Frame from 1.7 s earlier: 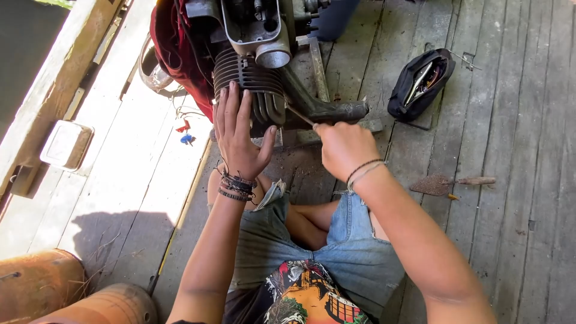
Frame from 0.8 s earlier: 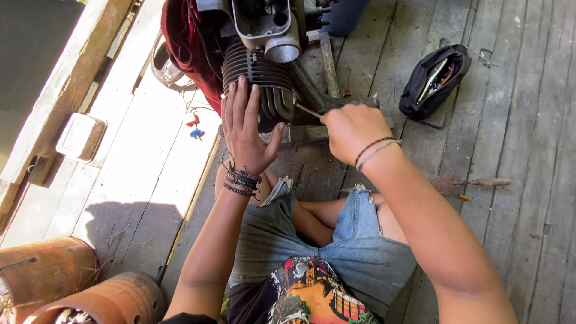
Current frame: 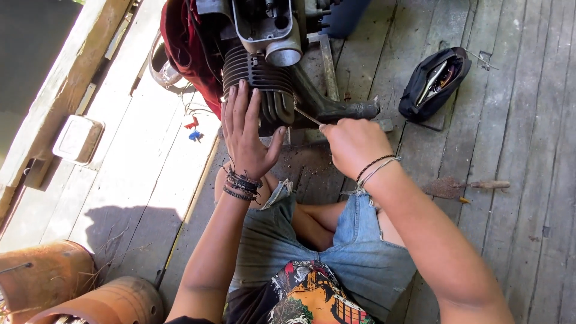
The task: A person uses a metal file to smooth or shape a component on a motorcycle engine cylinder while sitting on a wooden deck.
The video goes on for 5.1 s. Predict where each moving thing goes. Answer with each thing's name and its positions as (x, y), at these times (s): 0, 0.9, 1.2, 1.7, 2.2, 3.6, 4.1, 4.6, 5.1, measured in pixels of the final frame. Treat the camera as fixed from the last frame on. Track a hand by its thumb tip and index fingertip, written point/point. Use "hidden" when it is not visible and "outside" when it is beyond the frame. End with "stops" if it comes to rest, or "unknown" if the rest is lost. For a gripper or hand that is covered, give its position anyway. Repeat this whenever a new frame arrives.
thin metal file: (315, 121) (333, 135) (333, 133) (333, 135) (325, 132) (325, 110) (329, 99) (326, 107) (314, 118)
right hand: (341, 136)/(332, 129) (356, 155)/(346, 143) (356, 153)/(346, 143) (356, 154)/(347, 142) (346, 152)/(337, 140) (352, 117)/(346, 115) (372, 98)/(347, 102) (358, 106)/(344, 107) (334, 133)/(326, 125)

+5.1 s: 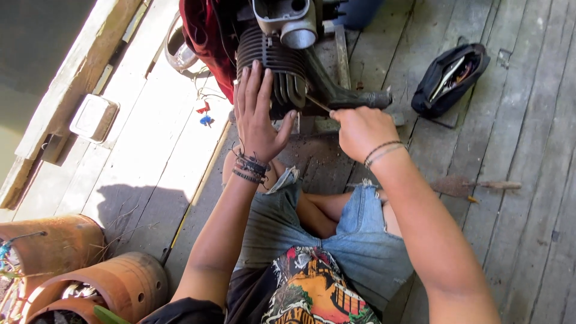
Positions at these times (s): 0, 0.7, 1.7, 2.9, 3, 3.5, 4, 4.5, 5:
thin metal file: (325, 108) (333, 117) (319, 142) (318, 150) (308, 152) (305, 152) (305, 154) (321, 144) (316, 139)
right hand: (345, 124)/(337, 116) (356, 125)/(346, 124) (324, 167)/(324, 152) (318, 178)/(320, 164) (313, 178)/(311, 168) (309, 176)/(309, 166) (310, 174)/(309, 165) (325, 176)/(322, 158) (328, 167)/(319, 151)

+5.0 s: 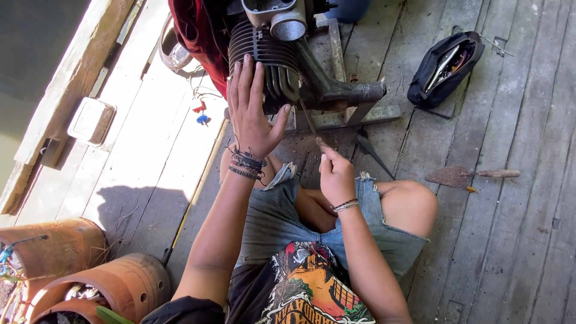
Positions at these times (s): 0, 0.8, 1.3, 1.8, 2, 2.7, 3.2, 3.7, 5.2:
thin metal file: (313, 130) (325, 116) (324, 112) (322, 108) (319, 107) (325, 110) (322, 112) (322, 109) (337, 129)
right hand: (326, 158)/(317, 142) (346, 142)/(334, 129) (344, 131)/(332, 122) (342, 131)/(332, 121) (337, 130)/(329, 121) (347, 132)/(336, 123) (344, 132)/(333, 125) (343, 131)/(332, 118) (355, 144)/(347, 135)

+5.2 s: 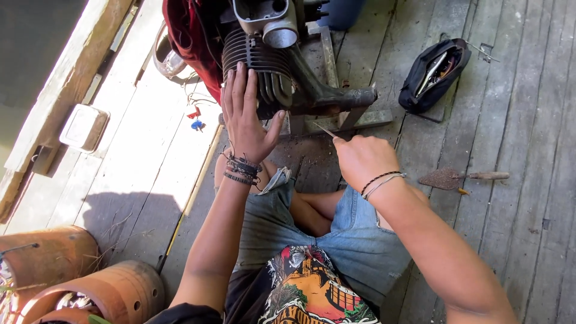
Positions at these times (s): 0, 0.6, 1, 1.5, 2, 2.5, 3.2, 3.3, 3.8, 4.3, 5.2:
thin metal file: (331, 135) (334, 126) (337, 118) (339, 121) (339, 122) (336, 117) (337, 115) (332, 117) (341, 116) (327, 110) (328, 114)
right hand: (349, 149)/(341, 141) (364, 151)/(342, 135) (364, 138)/(347, 129) (371, 137)/(360, 133) (369, 142)/(352, 133) (364, 134)/(358, 130) (372, 126)/(358, 120) (366, 130)/(349, 121) (376, 126)/(358, 120) (358, 122)/(342, 115) (361, 124)/(347, 118)

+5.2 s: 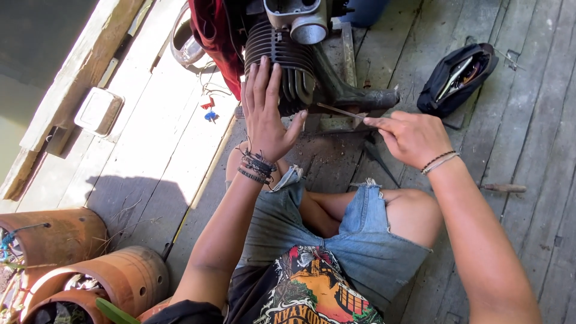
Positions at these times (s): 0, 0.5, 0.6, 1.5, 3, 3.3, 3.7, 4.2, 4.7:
thin metal file: (351, 114) (343, 114) (348, 115) (343, 106) (339, 111) (335, 118) (330, 120) (327, 124) (324, 123)
right hand: (385, 127)/(370, 120) (369, 131)/(358, 124) (377, 129)/(364, 123) (368, 128)/(359, 119) (358, 133)/(352, 126) (351, 143)/(343, 132) (343, 155)/(336, 133) (335, 159)/(328, 134) (329, 154)/(326, 136)

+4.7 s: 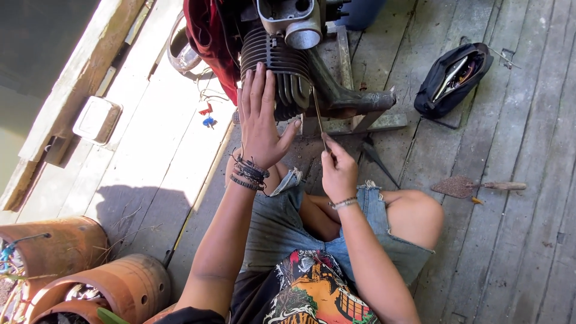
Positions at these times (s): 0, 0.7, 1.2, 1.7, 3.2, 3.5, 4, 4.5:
thin metal file: (320, 124) (318, 127) (315, 127) (318, 129) (315, 128) (321, 129) (323, 151) (321, 143)
right hand: (326, 155)/(323, 137) (316, 143)/(309, 137) (315, 149)/(308, 140) (318, 151)/(310, 144) (316, 153)/(307, 146) (319, 153)/(312, 146) (323, 177)/(317, 169) (324, 164)/(320, 154)

